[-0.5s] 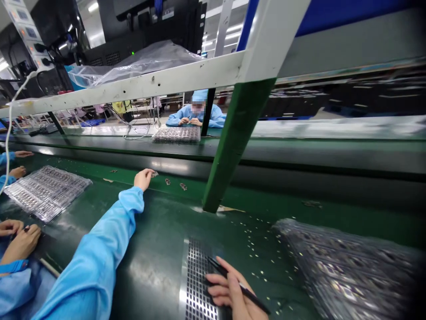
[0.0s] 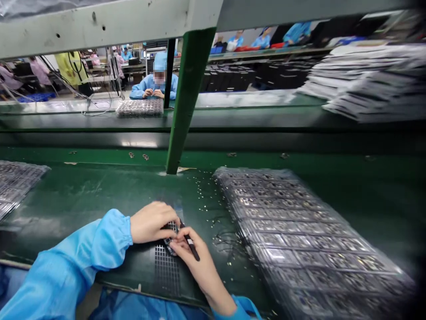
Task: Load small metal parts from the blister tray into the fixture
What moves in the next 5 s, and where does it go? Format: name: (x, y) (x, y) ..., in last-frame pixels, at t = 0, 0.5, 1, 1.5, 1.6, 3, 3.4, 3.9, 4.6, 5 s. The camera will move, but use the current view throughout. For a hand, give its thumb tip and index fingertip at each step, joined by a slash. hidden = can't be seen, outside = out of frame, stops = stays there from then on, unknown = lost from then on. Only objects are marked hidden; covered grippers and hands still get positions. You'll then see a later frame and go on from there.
black tweezers: (190, 242) (198, 249) (198, 247) (198, 248) (197, 248) (196, 249) (197, 208) (191, 197) stops
small metal part: (172, 242) (177, 248) (175, 249) (175, 249) (175, 249) (174, 250) (168, 208) stops
left hand: (176, 233)/(175, 229) (178, 237)/(178, 238) (176, 240)/(176, 242) (176, 240)/(177, 242) (175, 240)/(176, 242) (175, 242)/(173, 245) (168, 202)/(165, 206) stops
right hand: (171, 241)/(177, 240) (179, 248)/(184, 247) (181, 247)/(185, 243) (179, 248)/(185, 244) (179, 248)/(185, 244) (180, 244)/(184, 242) (192, 200)/(186, 200) (183, 191)/(183, 196) (180, 192)/(185, 199) (179, 192)/(184, 199)

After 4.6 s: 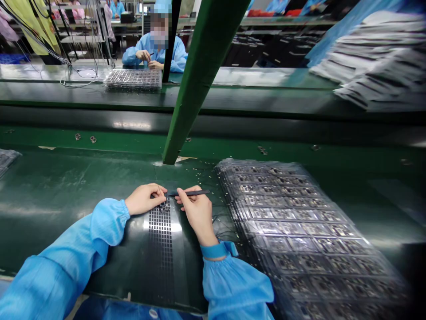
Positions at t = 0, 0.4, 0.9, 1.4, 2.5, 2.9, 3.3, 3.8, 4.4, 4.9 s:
black tweezers: (188, 193) (188, 193) (202, 212) (198, 254) (197, 254) (198, 255) (196, 256) (202, 255) (194, 254) (194, 255)
small metal part: (164, 204) (163, 205) (164, 214) (165, 256) (165, 257) (165, 257) (164, 258) (165, 252) (169, 260) (172, 261)
left hand: (165, 198)/(162, 202) (164, 199)/(162, 202) (168, 205)/(162, 208) (170, 243)/(164, 245) (170, 244)/(164, 246) (171, 247)/(166, 246) (164, 246)/(165, 247) (161, 240)/(164, 240) (167, 245)/(169, 248) (169, 245)/(175, 244)
right hand: (177, 188)/(182, 194) (177, 187)/(181, 194) (190, 203)/(192, 209) (186, 244)/(188, 251) (185, 244)/(185, 251) (184, 244)/(185, 252) (183, 245)/(183, 252) (190, 244)/(188, 247) (174, 251)/(177, 245) (176, 251)/(179, 248)

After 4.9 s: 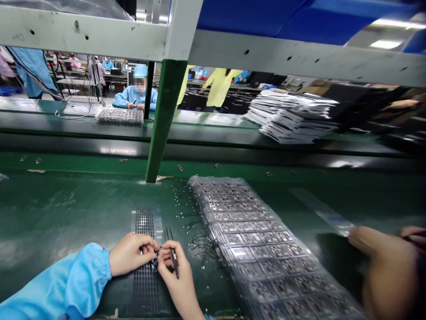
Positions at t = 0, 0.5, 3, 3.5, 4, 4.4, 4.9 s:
small metal part: (155, 260) (156, 254) hidden hidden (126, 172) stops
small metal part: hidden hidden hidden (310, 275) (243, 238) (233, 228) (247, 219)
left hand: (153, 254)/(159, 252) (155, 249)/(158, 247) (298, 277)/(316, 277) (306, 276)/(302, 276) (239, 239)/(245, 242) (228, 228)/(233, 229) (245, 221)/(247, 222)

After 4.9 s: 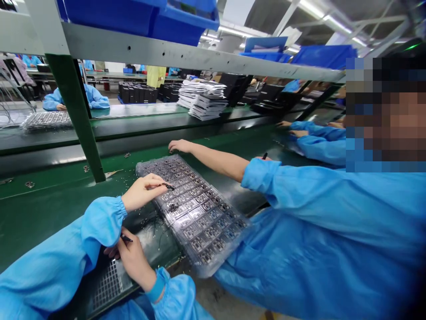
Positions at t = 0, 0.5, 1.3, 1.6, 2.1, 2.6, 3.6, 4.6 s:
black tweezers: (124, 239) (126, 242) (183, 243) (210, 243) (198, 217) (144, 236) (113, 231) (118, 227)
small metal part: (168, 187) (169, 185) (186, 176) (191, 181) (161, 165) (107, 232) (97, 245) (101, 243)
left hand: (166, 189)/(170, 189) (170, 187)/(170, 192) (190, 180)/(187, 182) (194, 185)/(192, 188) (161, 172)/(162, 168) (108, 235)/(115, 223) (102, 234)/(102, 238) (102, 235)/(103, 237)

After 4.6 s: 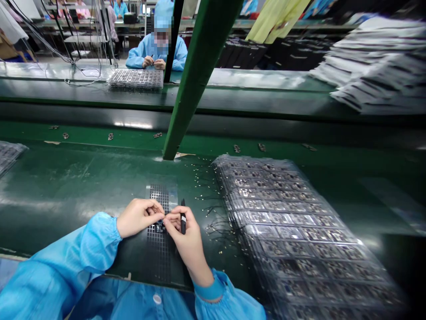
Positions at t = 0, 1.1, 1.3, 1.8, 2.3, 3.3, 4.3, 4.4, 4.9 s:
black tweezers: (183, 218) (188, 188) (187, 188) (183, 187) (199, 189) (191, 230) stops
small metal part: (161, 223) (163, 199) (163, 199) (163, 195) (164, 195) (162, 232) stops
left hand: (163, 215)/(163, 216) (164, 193)/(161, 198) (164, 193)/(161, 198) (166, 192)/(160, 198) (167, 192)/(162, 196) (166, 224)/(161, 227) stops
right hand: (165, 218)/(172, 213) (176, 183)/(180, 189) (175, 183)/(180, 188) (176, 182)/(180, 188) (186, 182)/(187, 188) (177, 223)/(183, 228) stops

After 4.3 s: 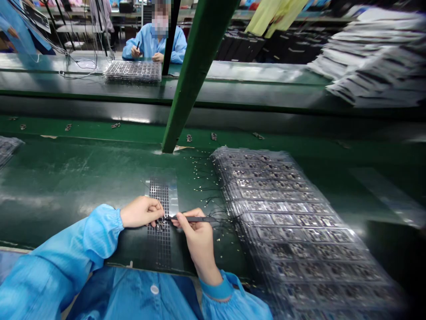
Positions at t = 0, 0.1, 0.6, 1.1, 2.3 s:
right hand: (177, 212)/(182, 218) (177, 212)/(182, 218) (177, 213)/(182, 218) (177, 212)/(182, 217) (169, 217)/(171, 211)

